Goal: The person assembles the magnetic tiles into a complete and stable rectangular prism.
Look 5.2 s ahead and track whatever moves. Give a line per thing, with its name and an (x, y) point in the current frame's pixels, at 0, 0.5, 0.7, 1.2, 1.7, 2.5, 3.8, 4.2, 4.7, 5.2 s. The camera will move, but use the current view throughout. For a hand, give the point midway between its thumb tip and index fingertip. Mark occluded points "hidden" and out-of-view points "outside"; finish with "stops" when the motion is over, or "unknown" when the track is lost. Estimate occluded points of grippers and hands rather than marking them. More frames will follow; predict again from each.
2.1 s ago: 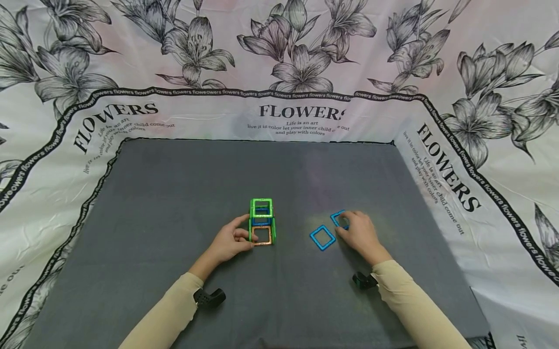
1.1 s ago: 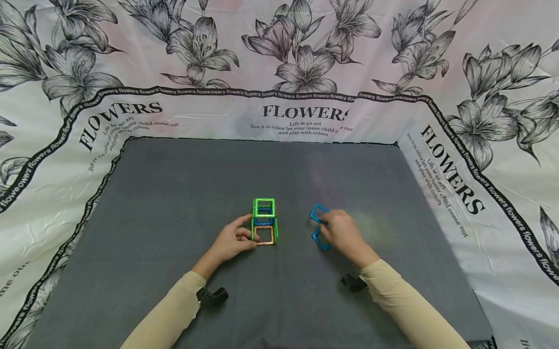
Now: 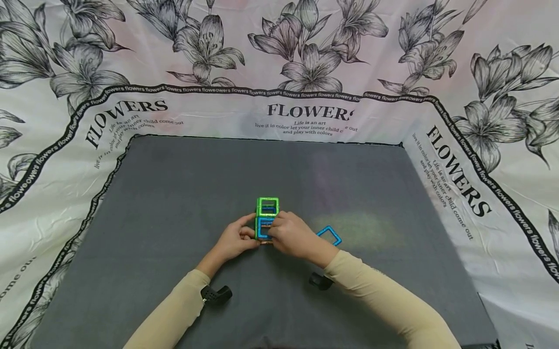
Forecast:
left hand: (262, 227) (262, 227) (262, 228) (262, 228) (261, 224) (260, 220) (261, 221) (256, 200) (273, 194) (260, 203)
right hand: (276, 235) (275, 236) (275, 235) (275, 234) (290, 221) (287, 223) (287, 223) (294, 230) (293, 240) (303, 229)

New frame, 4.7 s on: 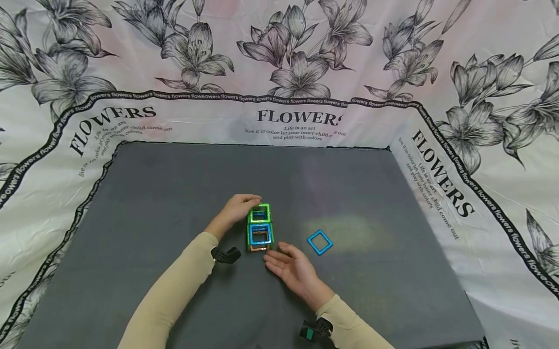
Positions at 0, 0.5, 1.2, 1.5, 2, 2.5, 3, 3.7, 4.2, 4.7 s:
blue square magnetic tile: (259, 235) (269, 230) (273, 224) stops
blue square magnetic tile: (321, 242) (321, 242) (321, 242) (321, 242) (321, 242) (321, 242) (320, 241) (318, 239) (320, 236) (319, 225)
left hand: (264, 199) (251, 208) (248, 219) stops
right hand: (285, 244) (294, 233) (297, 220) (297, 220) (296, 221) (296, 221) (303, 222) (317, 239) (318, 234) (319, 222)

